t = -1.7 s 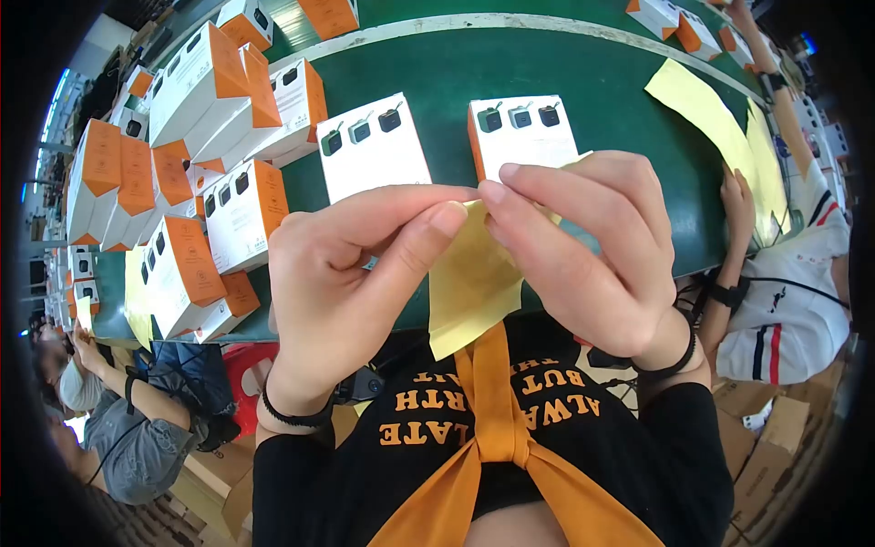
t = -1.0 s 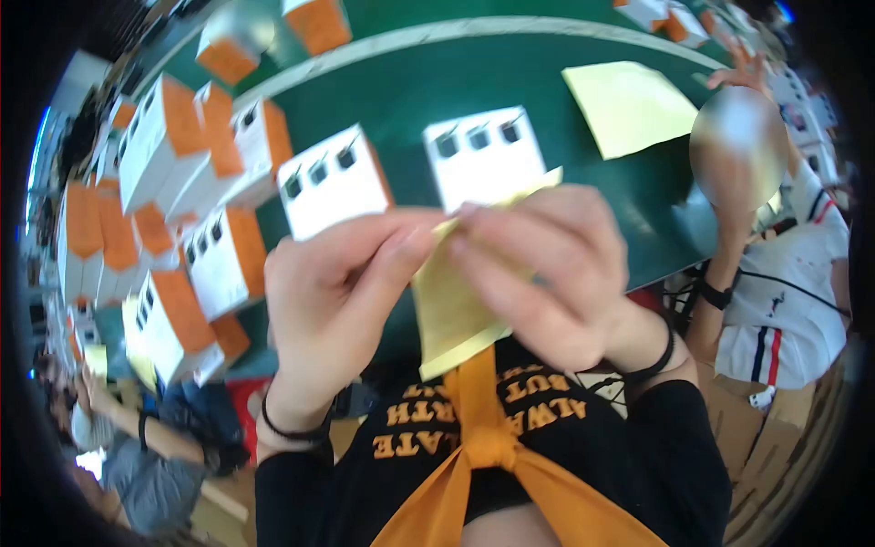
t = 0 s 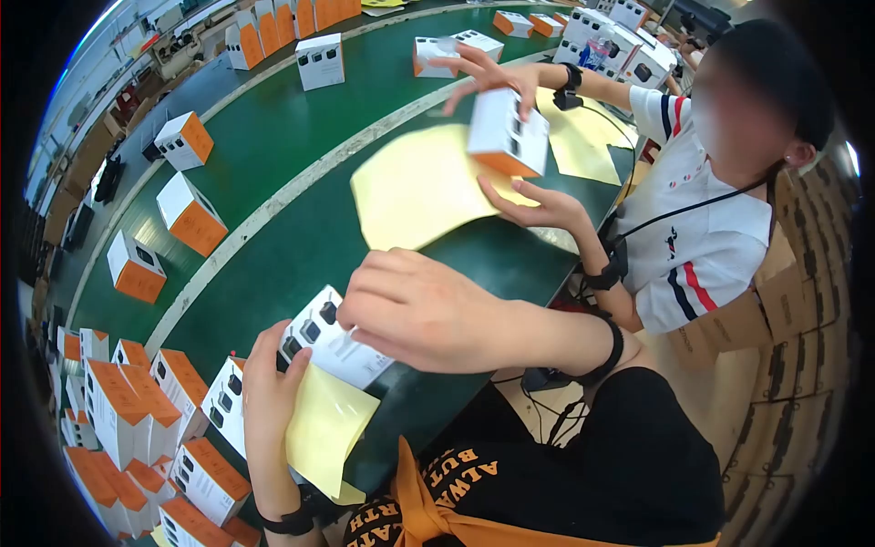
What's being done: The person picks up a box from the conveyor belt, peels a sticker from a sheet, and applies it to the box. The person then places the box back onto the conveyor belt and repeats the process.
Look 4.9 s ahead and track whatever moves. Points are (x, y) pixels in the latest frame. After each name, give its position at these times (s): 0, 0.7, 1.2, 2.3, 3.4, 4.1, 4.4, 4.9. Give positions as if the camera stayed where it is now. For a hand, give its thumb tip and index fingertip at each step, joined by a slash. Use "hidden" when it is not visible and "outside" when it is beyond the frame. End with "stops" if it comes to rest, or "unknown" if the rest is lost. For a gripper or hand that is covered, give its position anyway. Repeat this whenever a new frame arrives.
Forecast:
yellow sticker sheet: (328, 427) (326, 448) (345, 424) (309, 454) (227, 504) outside outside outside
white and orange speaker box: (335, 342) (352, 358) (363, 349) (349, 357) (122, 302) stops
clear round sticker: hidden (329, 324) (313, 318) hidden hidden hidden hidden hidden
left hand: (301, 354)/(283, 323) (303, 346)/(289, 322) (316, 338)/(305, 322) (271, 372)/(241, 335) (155, 474)/(137, 460) outside/(188, 537) outside/(192, 533) (183, 537)/(190, 527)
right hand: (368, 335)/(361, 321) (333, 308)/(330, 301) (303, 304)/(310, 301) (358, 378)/(306, 316) (206, 457)/(191, 444) (181, 535)/(152, 541) (216, 527)/(180, 534) (222, 513)/(199, 530)

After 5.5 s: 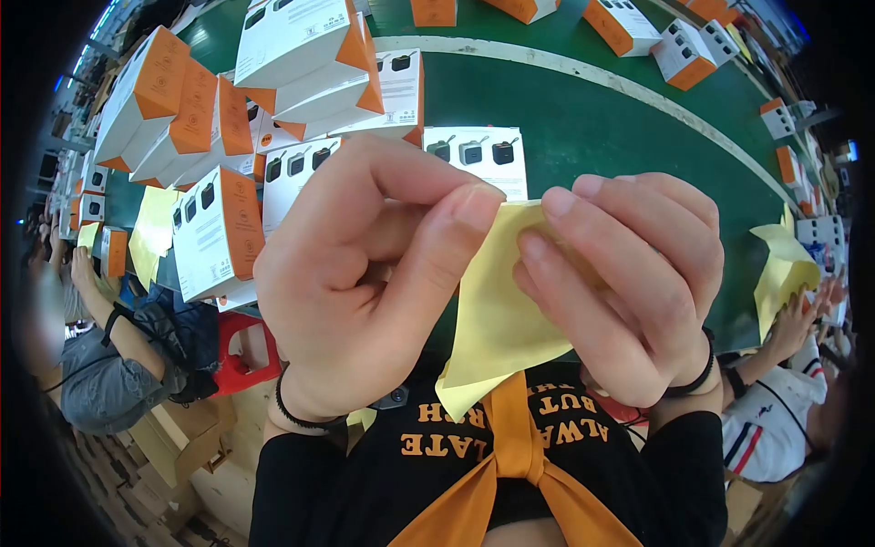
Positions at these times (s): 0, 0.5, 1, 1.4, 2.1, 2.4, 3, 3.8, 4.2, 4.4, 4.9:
yellow sticker sheet: (503, 301) (529, 262) (541, 231) (576, 274) (593, 333) (557, 326) (449, 275) (442, 258) (427, 252) (442, 260) (450, 314)
white and orange speaker box: (476, 164) (476, 164) (476, 164) (476, 164) (476, 164) (476, 164) (482, 179) (484, 191) (470, 185) (489, 192) (631, 103)
left hand: (474, 204)/(453, 206) (464, 173)/(470, 136) (529, 258)/(510, 60) (531, 248)/(518, 198) (567, 273)/(572, 256) (563, 231)/(555, 233) (463, 188)/(459, 167) (467, 188)/(461, 147) (454, 181)/(446, 137) (458, 183)/(450, 131) (408, 231)/(406, 155)
right hand: (536, 246)/(529, 243) (592, 214)/(600, 188) (596, 258)/(646, 121) (616, 272)/(637, 160) (630, 266)/(623, 252) (597, 262)/(615, 236) (610, 203)/(612, 186) (483, 126)/(488, 127) (478, 127)/(486, 120) (466, 155)/(481, 151) (618, 142)/(613, 70)

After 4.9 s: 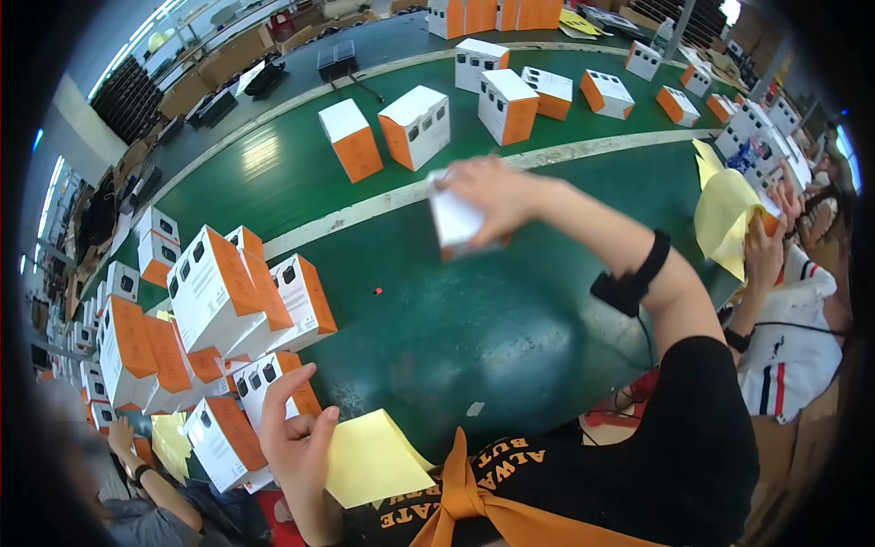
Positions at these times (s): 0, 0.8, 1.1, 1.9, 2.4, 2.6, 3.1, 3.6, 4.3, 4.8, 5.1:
yellow sticker sheet: (376, 458) (358, 444) (398, 411) (404, 435) (492, 471) (523, 478) (524, 454) (517, 433) (507, 424) (497, 395) (482, 368)
white and orange speaker box: (462, 212) (319, 139) (319, 139) (319, 139) (319, 139) hidden hidden hidden hidden hidden hidden
white and orange speaker box: (350, 139) (389, 146) (424, 282) (372, 332) (362, 329) stops
white and orange speaker box: (414, 127) (414, 127) (414, 127) (493, 215) (487, 315) (487, 315) (487, 315) (487, 315) (487, 315) (487, 315) (498, 297)
clear round sticker: hidden hidden hidden hidden hidden hidden hidden hidden hidden (543, 410) (528, 278)
left hand: (328, 417)/(301, 375) (330, 398)/(304, 361) (382, 332)/(343, 270) (378, 387)/(350, 334) (471, 448)/(465, 416) (489, 461)/(484, 443) (512, 438)/(518, 420) (503, 411)/(502, 395) (494, 399)/(487, 392) (464, 341)/(472, 337) (474, 296)/(458, 262)
right hand: (474, 246)/(442, 183) (358, 138)/(358, 109) (412, 262)/(377, 216) (492, 199)/(478, 167) (504, 453)/(489, 426) (549, 453)/(551, 433) (543, 420)/(532, 412) (527, 397)/(524, 395) (520, 393)/(509, 394) (542, 399)/(548, 397) (534, 276)/(532, 262)

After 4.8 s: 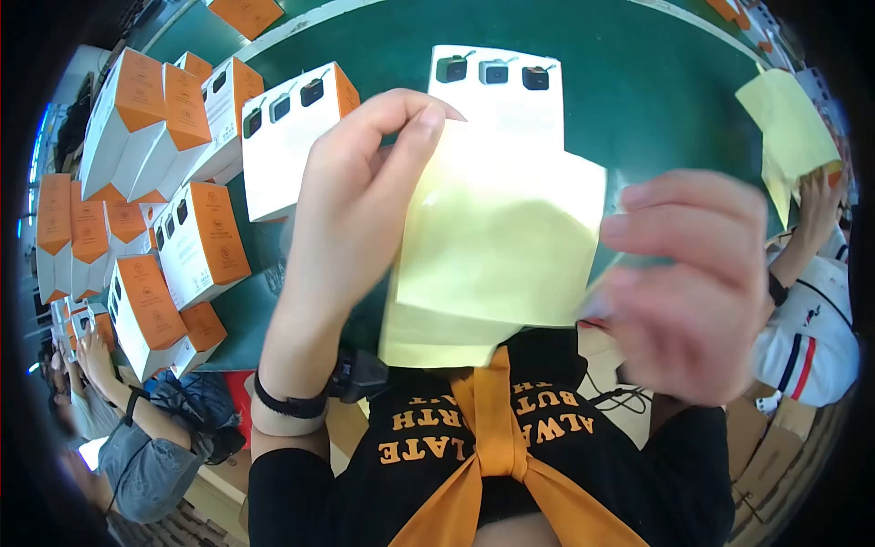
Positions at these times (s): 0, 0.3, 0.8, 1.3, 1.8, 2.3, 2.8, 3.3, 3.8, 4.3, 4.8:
yellow sticker sheet: (492, 246) (473, 204) (476, 210) (476, 208) (378, 281) (278, 329) (281, 267) (273, 294) (298, 266) (372, 427) (372, 430)
white and orange speaker box: (496, 103) (513, 94) (517, 127) (513, 118) (483, 127) outside hidden hidden hidden hidden hidden
white and orange speaker box: hidden hidden hidden hidden outside outside outside outside (454, 108) stops
clear round sticker: (596, 294) (578, 36) (489, 69) hidden hidden hidden hidden hidden hidden hidden hidden
left hand: (440, 124)/(459, 126) (473, 82)/(453, 32) (468, 129)/(457, 79) (466, 129)/(457, 85) (346, 185)/(311, 64) (218, 232)/(187, 168) (209, 168)/(211, 151) (210, 210)/(204, 196) (160, 117)/(173, 92) (311, 462)/(242, 208) (308, 411)/(320, 332)
right hand: (591, 270)/(623, 263) (589, 31)/(586, 12) (500, 59)/(502, 63) (495, 68)/(500, 62) (511, 196)/(490, 56) outside outside outside (532, 32)/(529, 8) (489, 346)/(530, 64) (506, 316)/(413, 386)

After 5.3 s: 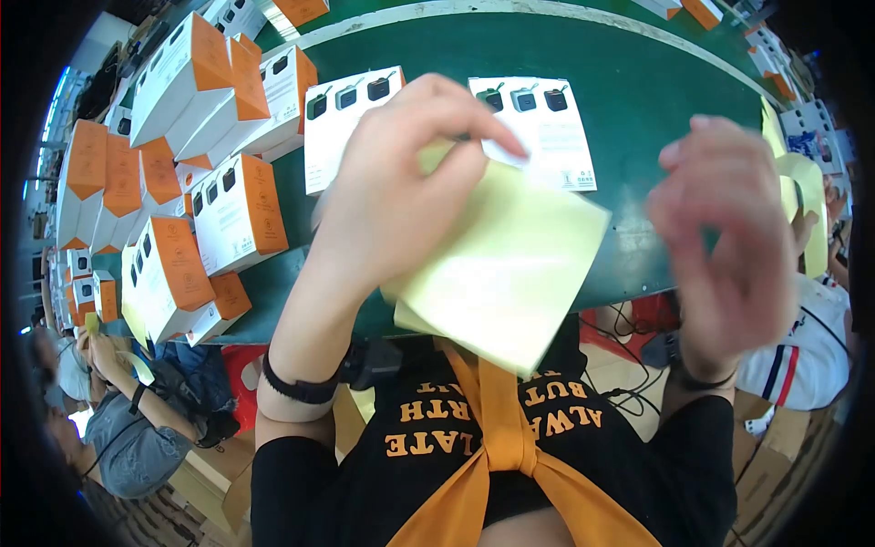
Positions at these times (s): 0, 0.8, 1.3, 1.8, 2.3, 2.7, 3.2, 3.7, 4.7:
yellow sticker sheet: (499, 267) (487, 235) (489, 233) (489, 240) (483, 258) (370, 292) (338, 211) (434, 210) (481, 346)
white and orange speaker box: (536, 130) (543, 170) (540, 165) (544, 172) (546, 164) (591, 14) outside outside outside
white and orange speaker box: hidden hidden hidden hidden outside outside outside (507, 142) (507, 142)
left hand: (485, 149)/(496, 147) (515, 160)/(497, 124) (516, 161)/(501, 126) (514, 155)/(496, 117) (508, 166)/(495, 108) (387, 189)/(360, 116) (292, 110)/(292, 108) (370, 27)/(361, 46) (421, 308)/(400, 296)
right hand: (642, 223)/(669, 209) (542, 118)/(542, 102) (537, 123)/(534, 100) (542, 136)/(528, 116) (543, 168)/(542, 99) (603, 42)/outside outside (517, 164)/(504, 12) (511, 284)/(499, 259)

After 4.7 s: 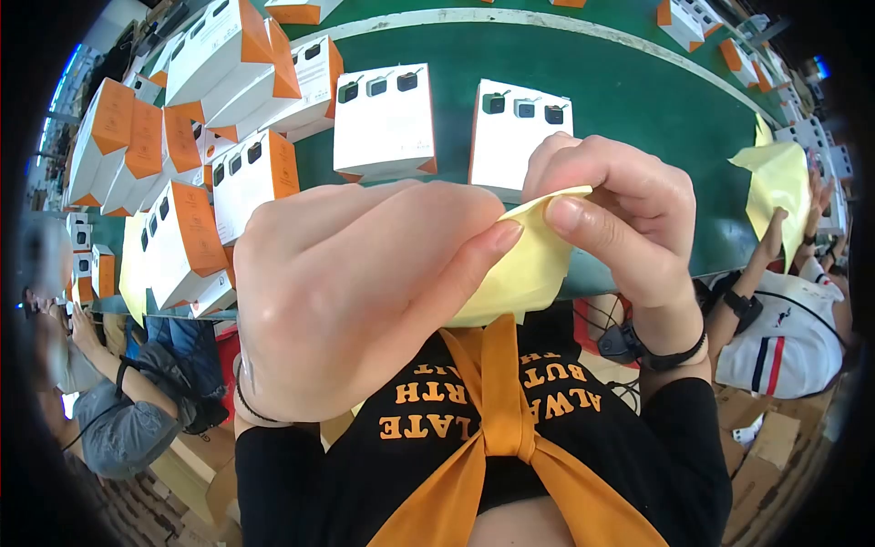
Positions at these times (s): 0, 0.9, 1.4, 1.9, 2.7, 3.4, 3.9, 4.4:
yellow sticker sheet: (520, 267) (502, 234) (482, 205) (484, 194) (487, 196) (384, 219) (393, 195) (411, 151)
white and orange speaker box: (520, 137) (520, 137) (542, 142) (536, 136) (536, 130) (565, 17) outside outside
white and orange speaker box: hidden hidden hidden hidden hidden outside outside (535, 103)
clear round sticker: hidden (573, 205) (571, 95) (527, 103) hidden hidden hidden hidden
left hand: (471, 236)/(460, 221) (501, 172)/(485, 171) (503, 132)/(500, 102) (504, 139)/(502, 105) (504, 141)/(500, 96) (393, 150)/(385, 86) (401, 116)/(393, 72) (398, 35)/(394, 25)
right hand: (543, 218)/(534, 200) (586, 189)/(597, 169) (581, 76)/(583, 70) (526, 91)/(534, 94) (525, 96)/(533, 92) (576, 65)/outside outside (537, 79)/(518, 70)

